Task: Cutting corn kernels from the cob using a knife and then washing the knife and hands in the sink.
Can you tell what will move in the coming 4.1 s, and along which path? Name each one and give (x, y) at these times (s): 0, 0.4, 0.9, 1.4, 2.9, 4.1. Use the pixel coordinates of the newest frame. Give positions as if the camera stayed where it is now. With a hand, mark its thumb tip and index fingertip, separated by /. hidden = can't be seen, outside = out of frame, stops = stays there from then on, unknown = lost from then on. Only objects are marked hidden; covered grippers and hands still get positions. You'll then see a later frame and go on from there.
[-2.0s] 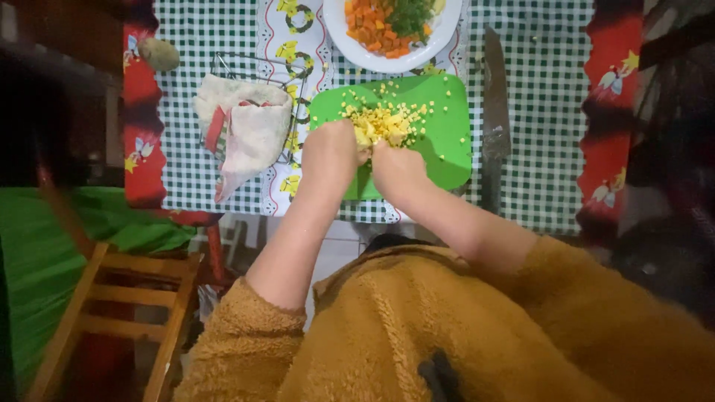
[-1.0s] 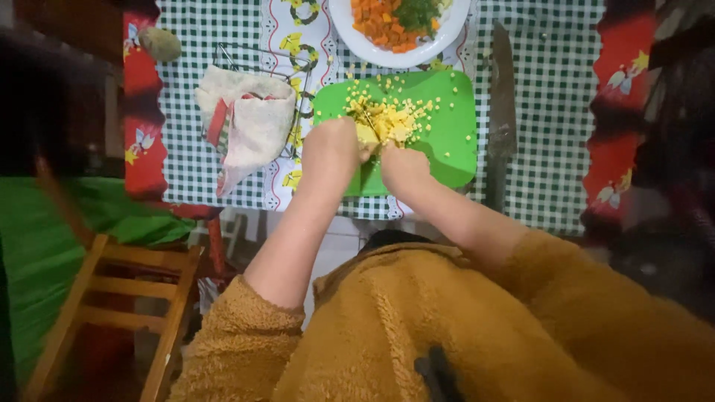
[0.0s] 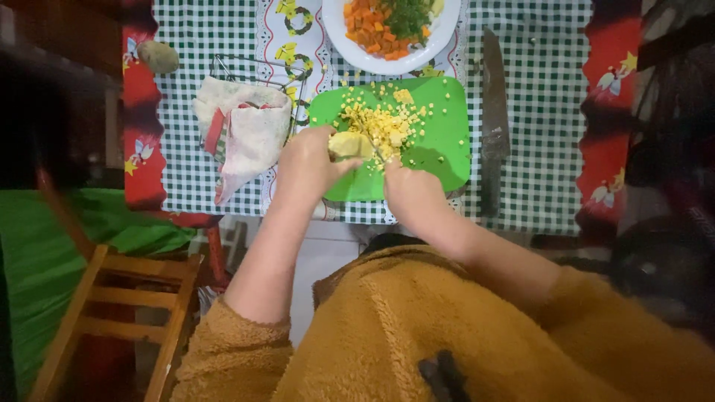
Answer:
corn cob: (349, 145) (364, 149) (363, 149) (353, 141) (368, 150) (358, 144)
small black-handled knife: (374, 146) (359, 155) (358, 158) (342, 128) (367, 143) (368, 141)
left hand: (356, 165)/(333, 137) (348, 158)/(341, 152) (357, 159)/(345, 156) (350, 148)/(341, 150) (360, 152)/(347, 148) (353, 154)/(342, 148)
right hand: (393, 179)/(396, 176) (382, 200)/(390, 193) (380, 187)/(381, 179) (372, 169)/(375, 161) (397, 176)/(398, 172) (396, 174)/(397, 172)

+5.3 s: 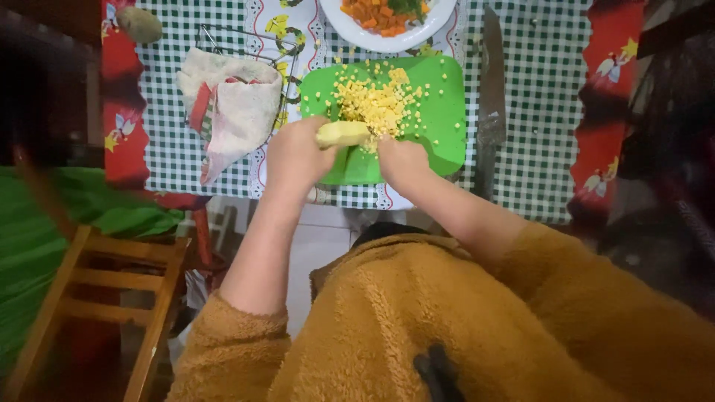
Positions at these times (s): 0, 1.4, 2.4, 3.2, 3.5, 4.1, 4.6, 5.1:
corn cob: (342, 134) (348, 136) (344, 134) (326, 141) (305, 151) (321, 148) (305, 136) (189, 71)
small black-handled knife: hidden (347, 130) (362, 133) hidden hidden (371, 135) (383, 123) (449, 108)
left hand: (337, 146)/(329, 126) (344, 141)/(332, 142) (345, 142)/(327, 137) (323, 154)/(311, 135) (289, 166)/(290, 161) (299, 162)/(304, 159) (282, 155)/(290, 154) (206, 101)/(172, 92)
right hand: (386, 150)/(389, 152) (369, 153)/(375, 152) (378, 155)/(384, 158) (388, 165)/(389, 164) (390, 154)/(394, 155) (389, 153)/(395, 149) (396, 151)/(407, 148) (450, 126)/(466, 120)

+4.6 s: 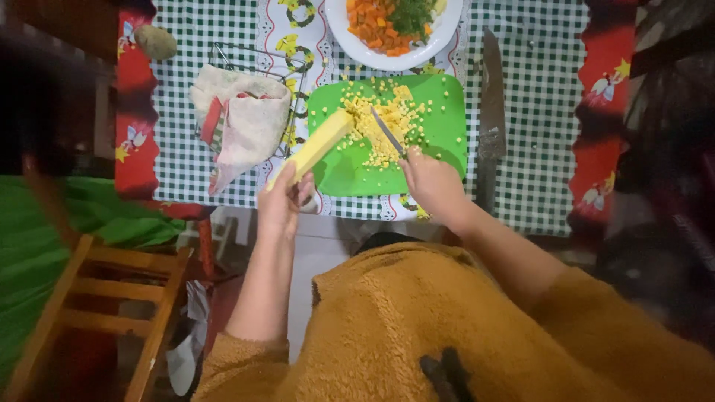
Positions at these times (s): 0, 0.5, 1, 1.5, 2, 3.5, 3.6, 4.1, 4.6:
corn cob: (313, 147) (204, 85) (250, 92) stops
small black-handled knife: (391, 136) (453, 123) (452, 120) (446, 151) stops
left hand: (290, 166)/(298, 165) (219, 113)/(187, 104) (262, 131)/(229, 102) (266, 164)/(261, 146) (253, 167)/(252, 159) (307, 151)/(308, 143) stops
right hand: (401, 163)/(412, 161) (453, 140)/(468, 135) (452, 147)/(467, 136) (434, 103)/(436, 102) (436, 88)/(438, 84) (439, 102)/(441, 97) (444, 96)/(446, 93) (513, 78)/(517, 77) (496, 95)/(500, 75)

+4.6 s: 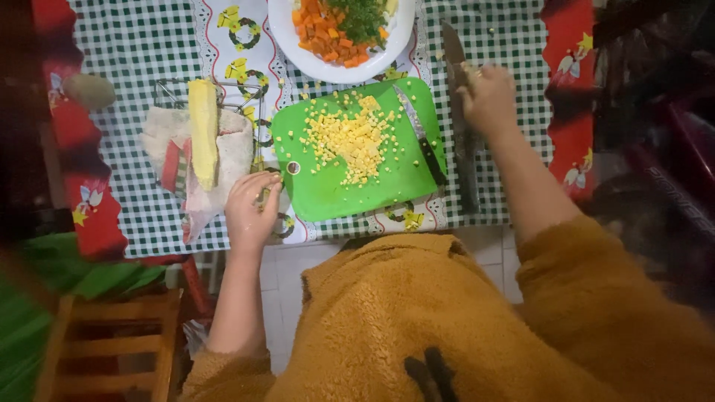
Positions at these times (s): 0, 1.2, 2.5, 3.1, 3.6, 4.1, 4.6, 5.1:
pile of corn kernels: (351, 138) (351, 141) (356, 155) (353, 144) stops
left hand: (277, 186)/(276, 178) (310, 141)/(307, 128) (331, 125)/(327, 106) (297, 96)/(284, 68) (297, 94)/(295, 76) (311, 98)/(310, 76) (320, 84)/(312, 77) (308, 93)/(304, 82)
right hand: (463, 89)/(464, 68) (377, 131)/(382, 109) (340, 130)/(335, 100) (381, 118)/(384, 115) (393, 121)/(395, 117) (382, 124)/(384, 120) (386, 127)/(389, 122) (389, 132)/(391, 127)

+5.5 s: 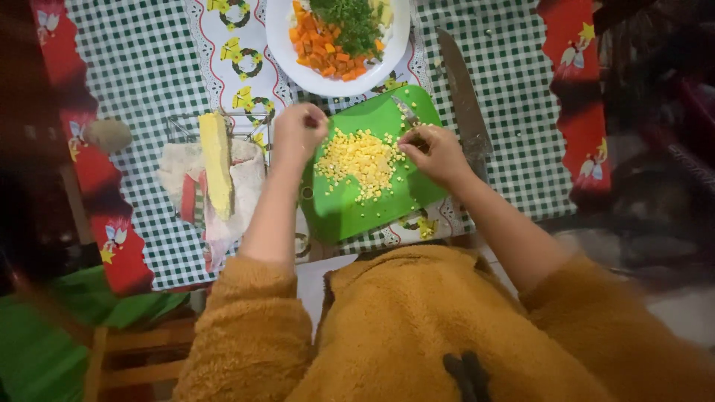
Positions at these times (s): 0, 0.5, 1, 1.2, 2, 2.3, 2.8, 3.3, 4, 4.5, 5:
left hand: (323, 125)/(319, 119) (285, 125)/(279, 116) (274, 125)/(275, 125) (319, 138)/(318, 129) (544, 281)/(547, 276) outside outside outside outside outside outside
right hand: (402, 147)/(404, 143) (403, 147)/(405, 142) (412, 147)/(416, 142) (406, 160)/(410, 158) (593, 326)/(607, 330) outside outside outside outside outside outside

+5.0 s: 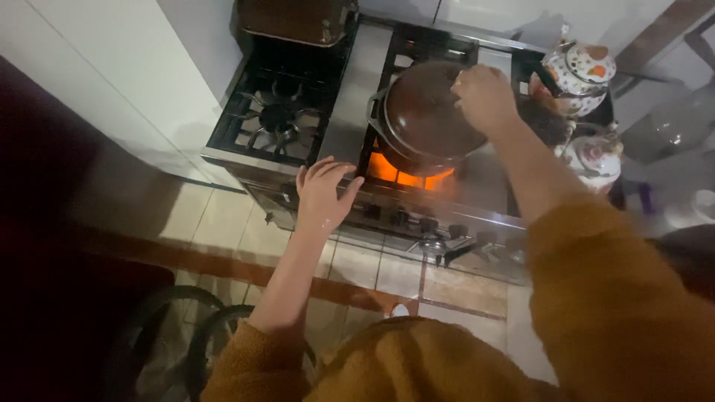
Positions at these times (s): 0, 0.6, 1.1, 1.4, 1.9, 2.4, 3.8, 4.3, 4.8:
brown pot lid: (437, 111) (542, 125) (564, 144) (503, 129) (438, 118) (430, 119) (442, 115) (442, 115) hidden
left hand: (358, 180)/(351, 169) (376, 196)/(372, 185) (374, 212)/(369, 200) (362, 205)/(357, 195) (332, 196)/(326, 187) (333, 190)/(326, 179) (390, 190)/(385, 182) (531, 251)/(531, 238) outside
right hand: (460, 103)/(461, 92) (573, 127)/(579, 113) (594, 147)/(599, 129) (529, 127)/(532, 113) (457, 113)/(457, 99) (450, 116)/(448, 104) (534, 227)/(553, 211) (622, 348)/(645, 339) outside

